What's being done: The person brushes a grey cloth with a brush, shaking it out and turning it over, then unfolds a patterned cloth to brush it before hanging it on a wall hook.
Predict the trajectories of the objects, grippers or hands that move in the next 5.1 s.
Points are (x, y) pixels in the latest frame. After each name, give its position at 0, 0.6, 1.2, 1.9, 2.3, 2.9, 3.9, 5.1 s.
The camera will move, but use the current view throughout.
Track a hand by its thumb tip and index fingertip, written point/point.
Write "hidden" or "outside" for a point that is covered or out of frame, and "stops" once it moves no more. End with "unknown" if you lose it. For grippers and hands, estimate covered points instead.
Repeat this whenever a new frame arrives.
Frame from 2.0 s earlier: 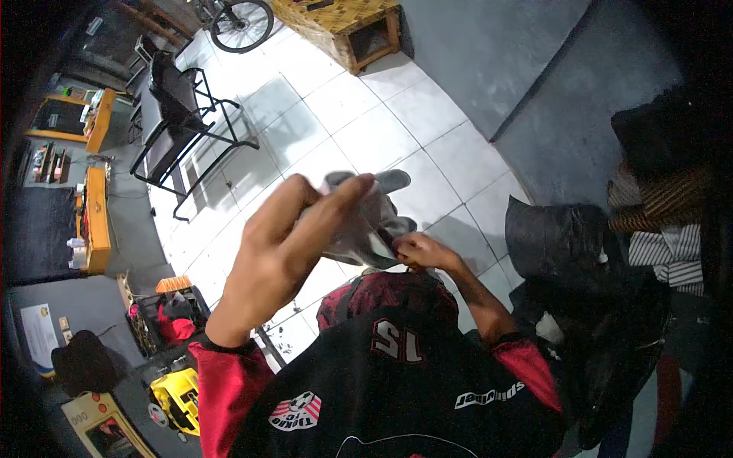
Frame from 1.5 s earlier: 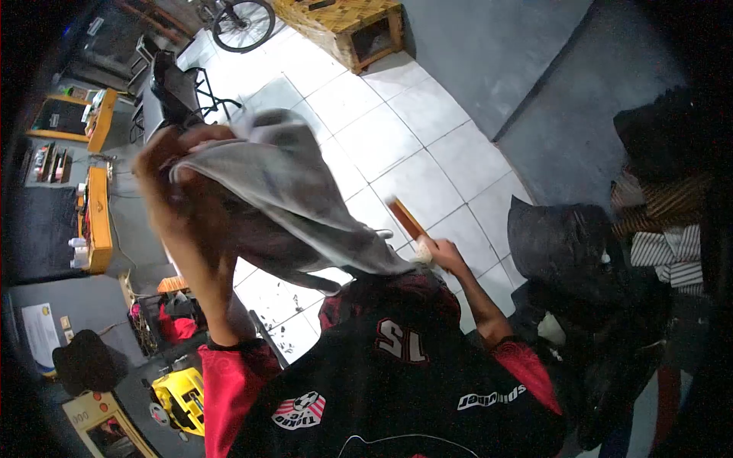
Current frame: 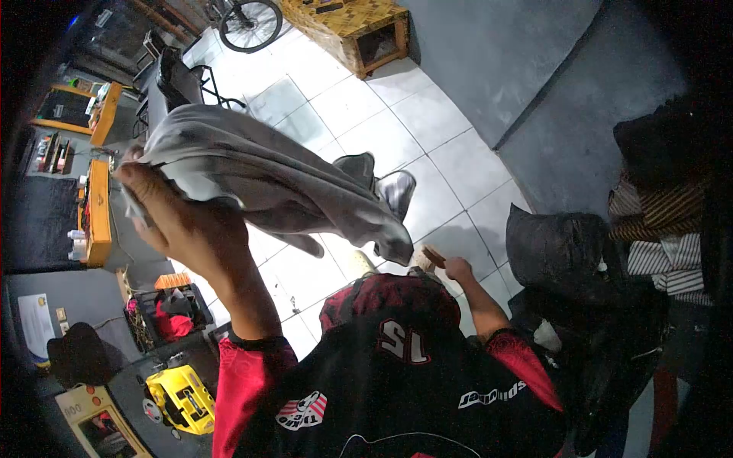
grey cloth with colorful printed side: (275, 181) (335, 190) (340, 183) (289, 191) (291, 158) (235, 178) (224, 153) (218, 207)
wooden hand brush: (435, 258) (359, 184) (422, 146) (421, 219) (422, 213) (423, 203) (359, 145) (347, 166)
left hand: (170, 151)/(155, 141) (304, 134)/(256, 110) (295, 144)/(257, 124) (202, 175)/(186, 158) (272, 162)/(236, 144) (192, 169)/(163, 171) (218, 144)/(178, 166) (205, 222)/(176, 216)
right hand: (441, 263)/(446, 264) (390, 227)/(393, 230) (429, 205)/(423, 216) (432, 241)/(435, 243) (370, 238)/(361, 226) (434, 231)/(435, 241) (373, 221)/(379, 220) (366, 174)/(374, 162)

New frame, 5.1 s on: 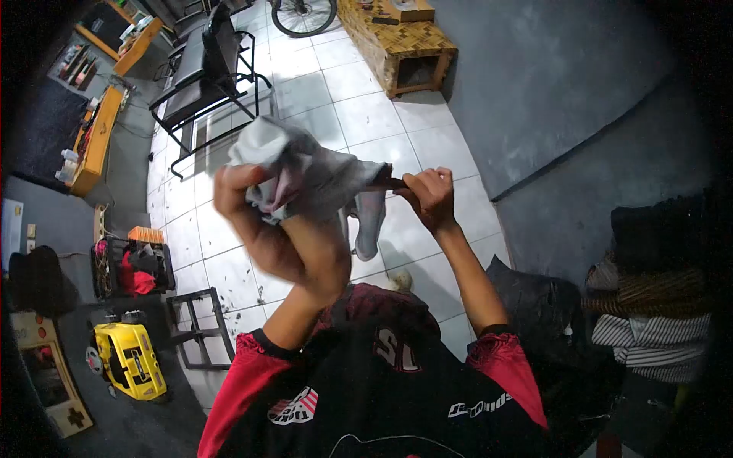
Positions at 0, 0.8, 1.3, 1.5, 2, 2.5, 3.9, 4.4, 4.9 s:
grey cloth with colorful printed side: (309, 177) (313, 182) (280, 146) (271, 166) (336, 161) (289, 199) (341, 189) (408, 205) (363, 212)
wooden hand brush: (384, 180) (411, 218) (390, 287) (428, 306) (359, 195) (418, 286) (375, 235) (411, 211) (401, 258)
left hand: (286, 187)/(256, 168) (233, 162)/(205, 135) (201, 94)/(170, 74) (193, 106)/(171, 85) (277, 146)/(297, 113) (142, 155)/(167, 125) (254, 143)/(229, 112) (366, 176)/(383, 168) (215, 156)/(223, 184)
right hand: (399, 192)/(410, 184) (424, 252)/(421, 261) (401, 291)/(406, 288) (426, 299)/(430, 300) (375, 247)/(371, 230) (422, 296)/(424, 299) (393, 261)/(391, 257) (426, 250)/(417, 262) (413, 282)/(416, 279)

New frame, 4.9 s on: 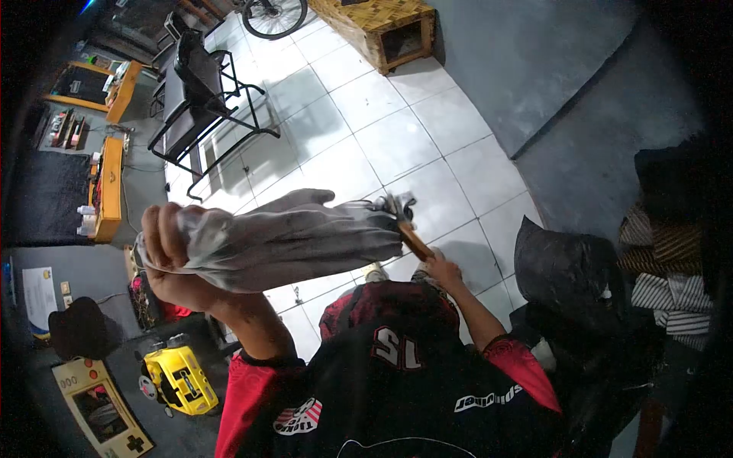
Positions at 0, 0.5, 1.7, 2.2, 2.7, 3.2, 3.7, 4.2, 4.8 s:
grey cloth with colorful printed side: (292, 243) (325, 237) (303, 282) (319, 241) (314, 245) (299, 270) (311, 265) (325, 221) (340, 225)
wooden hand brush: (415, 243) (339, 207) (431, 261) (431, 198) (361, 174) (326, 205) (301, 217) (400, 185) (419, 215)
left hand: (140, 243)/(153, 262) (215, 253)/(247, 252) (117, 312)/(143, 331) (244, 243)/(271, 248) (279, 231)/(297, 203) (294, 236)/(293, 229) (309, 238)/(309, 231) (277, 201)/(277, 196) (263, 212)/(266, 193)
right hand: (430, 266)/(435, 262) (378, 260)/(378, 253) (437, 261)/(449, 256) (442, 222)/(449, 233) (340, 262)/(351, 237) (324, 273)/(322, 252) (333, 256)/(329, 238) (379, 228)/(381, 214) (431, 271)/(443, 254)

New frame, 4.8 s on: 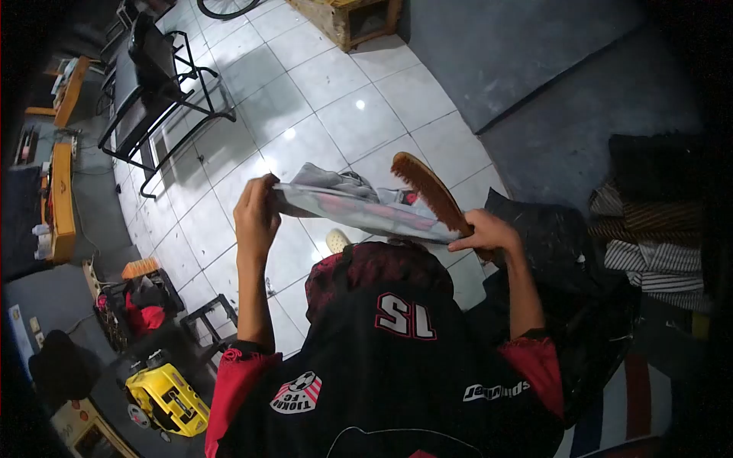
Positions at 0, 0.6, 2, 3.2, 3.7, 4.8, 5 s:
grey cloth with colorful printed side: (361, 210) (360, 216) (362, 208) (372, 264) (377, 274) (380, 277) (389, 300)
wooden hand brush: (433, 195) (458, 198) (428, 251) (476, 233) (439, 249) (447, 269) (473, 285)
left hand: (265, 202)/(270, 178) (258, 180)/(258, 176) (300, 273)/(298, 272) (297, 293)/(304, 275) (315, 282)/(317, 289) (317, 299)/(323, 295) (331, 312)/(337, 304)
right hand: (453, 250)/(458, 232) (466, 240)/(468, 225) (447, 256)/(455, 251) (466, 263)/(459, 272) (442, 273)/(438, 274) (465, 309)/(464, 297) (475, 334)/(472, 316)

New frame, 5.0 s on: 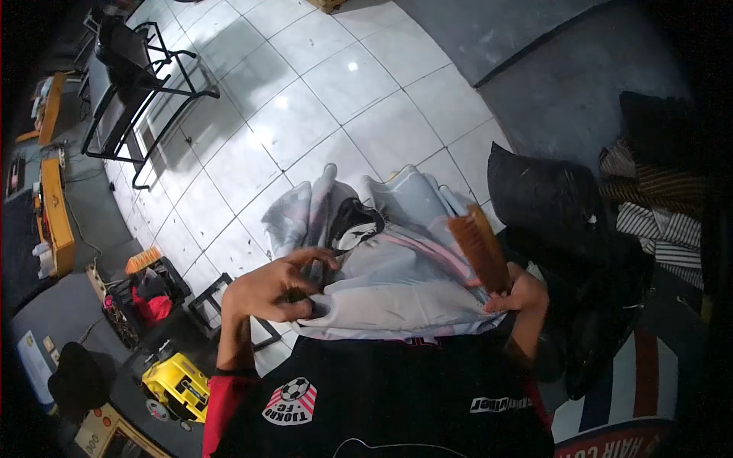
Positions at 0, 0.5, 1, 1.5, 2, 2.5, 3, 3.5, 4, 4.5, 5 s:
grey cloth with colorful printed side: (384, 275) (381, 259) (401, 218) (381, 193) (353, 88) (360, 143) (370, 114) (379, 210) (379, 179) (360, 183) (327, 96)
wooden hand brush: (481, 252) (444, 238) (434, 129) (431, 230) (646, 90) (435, 196) (445, 179) (493, 238) (463, 133) (523, 149) (456, 131)
left hand: (314, 296)/(323, 285) (344, 239)/(350, 226) (354, 204)/(353, 174) (304, 262)/(314, 236) (161, 71)/(130, 35) (294, 237)/(292, 226) (306, 214)/(309, 193) (287, 243)/(293, 216) (372, 168)/(391, 170) (327, 182)/(342, 140) (254, 68)/(263, 17)
right hand: (485, 309)/(480, 287) (460, 278)/(465, 265) (461, 207)/(460, 185) (468, 278)/(464, 254) (576, 102)/(587, 91) (467, 224)/(470, 222) (479, 201)/(484, 194) (471, 249)/(463, 233) (406, 191)/(413, 174) (452, 175)/(443, 158) (397, 160)/(393, 134)

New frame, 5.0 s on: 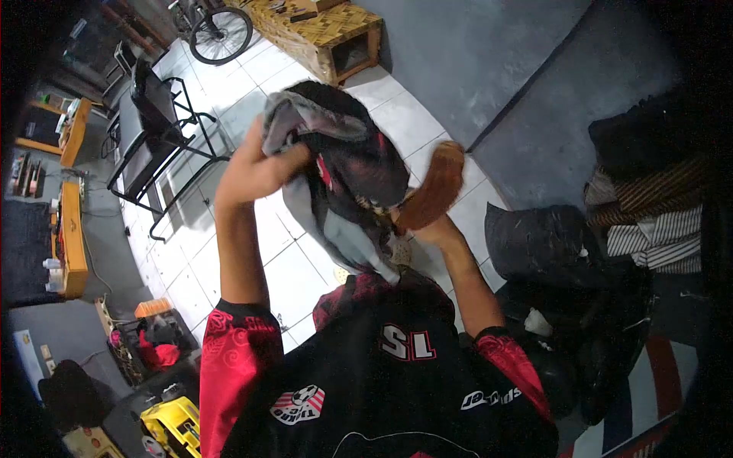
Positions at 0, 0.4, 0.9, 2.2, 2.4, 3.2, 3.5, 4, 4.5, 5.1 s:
grey cloth with colorful printed side: (344, 172) (367, 179) (406, 213) (369, 214) (368, 218) (366, 207) (348, 225) (353, 230) (372, 226) (365, 250)
wooden hand brush: (433, 191) (503, 186) (497, 203) (511, 226) (551, 222) (504, 221) (393, 214) (471, 218) (496, 235) (429, 234)
left hand: (306, 153)/(309, 121) (317, 136)/(285, 106) (383, 206)/(386, 205) (272, 201)/(284, 196) (237, 203)/(244, 197) (288, 192)/(320, 172) (300, 207)/(333, 185) (268, 229)/(267, 222) (286, 222)/(283, 215) (299, 260)/(302, 243)
right hand: (391, 217)/(389, 198) (432, 183)/(418, 182) (448, 200)/(441, 205) (459, 195)/(452, 188) (500, 188)/(498, 179) (447, 208)/(454, 195) (382, 229)/(386, 216) (443, 218)/(441, 213) (464, 210)/(464, 201) (471, 241)/(466, 229)

